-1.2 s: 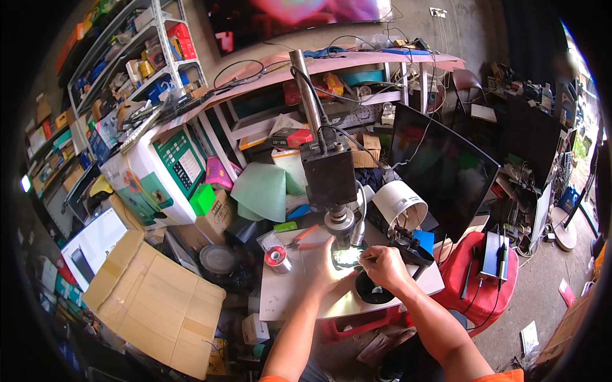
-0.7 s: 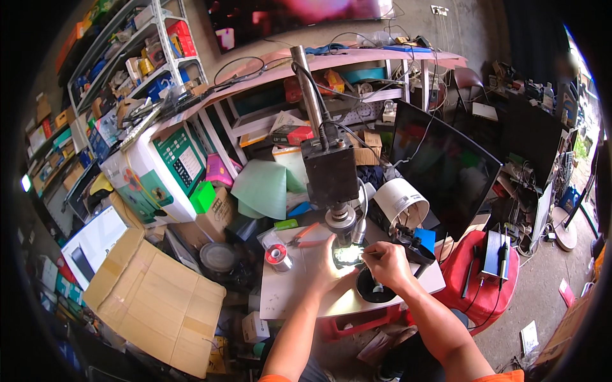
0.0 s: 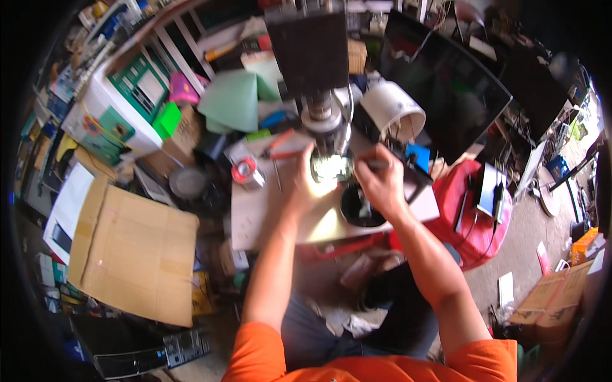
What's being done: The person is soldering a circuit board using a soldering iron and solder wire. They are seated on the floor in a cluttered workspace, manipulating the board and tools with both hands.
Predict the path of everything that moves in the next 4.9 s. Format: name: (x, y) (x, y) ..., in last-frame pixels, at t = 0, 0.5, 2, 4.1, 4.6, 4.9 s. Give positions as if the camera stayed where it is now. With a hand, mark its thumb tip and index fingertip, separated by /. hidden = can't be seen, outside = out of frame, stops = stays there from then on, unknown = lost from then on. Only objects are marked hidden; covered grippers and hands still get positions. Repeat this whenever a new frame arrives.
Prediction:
metal tweezers: (369, 163) (368, 161) (366, 165) (256, 308) (248, 313) (248, 311)
left hand: (337, 187)/(309, 145) (338, 185)/(311, 140) (338, 185)/(310, 140) (244, 310)/(239, 306) (244, 318)/(234, 298) (244, 320)/(236, 300)
right hand: (357, 162)/(358, 162) (355, 163)/(355, 162) (352, 166)/(353, 164) (257, 309)/(261, 309) (250, 315)/(252, 314) (249, 313)/(251, 311)

